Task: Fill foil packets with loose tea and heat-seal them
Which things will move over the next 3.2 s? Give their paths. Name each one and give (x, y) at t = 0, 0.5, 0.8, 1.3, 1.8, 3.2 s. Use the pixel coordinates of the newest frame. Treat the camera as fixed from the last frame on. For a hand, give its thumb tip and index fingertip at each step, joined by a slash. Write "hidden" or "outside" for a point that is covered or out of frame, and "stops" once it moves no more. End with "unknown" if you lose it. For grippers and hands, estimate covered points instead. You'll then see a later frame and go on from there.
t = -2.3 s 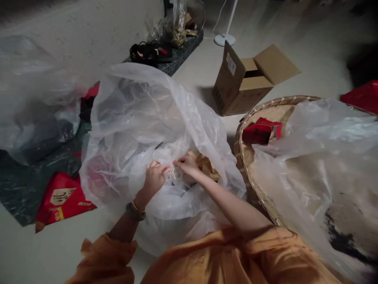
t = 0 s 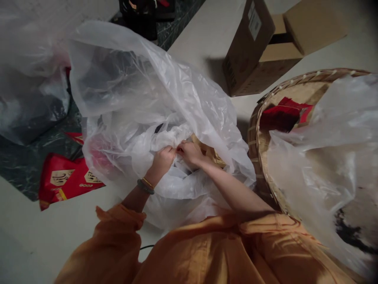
large translucent plastic tea bag: (165, 134) (165, 139) (165, 135) (164, 138) (165, 142) (163, 142)
left hand: (175, 152)/(175, 154) (172, 155)/(173, 156) (176, 157)/(177, 158) (173, 160)/(173, 160) stops
right hand: (178, 151)/(177, 153) (178, 156)/(177, 160) (179, 158)/(177, 162) (177, 162)/(177, 165) (179, 162)/(180, 162) unknown

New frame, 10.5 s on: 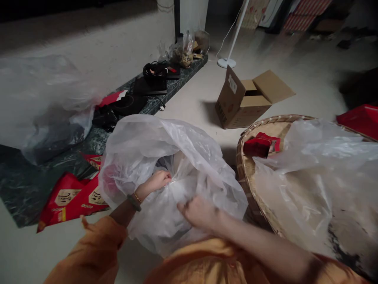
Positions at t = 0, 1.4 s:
right hand: (187, 209)/(182, 205) (183, 184)/(188, 188)

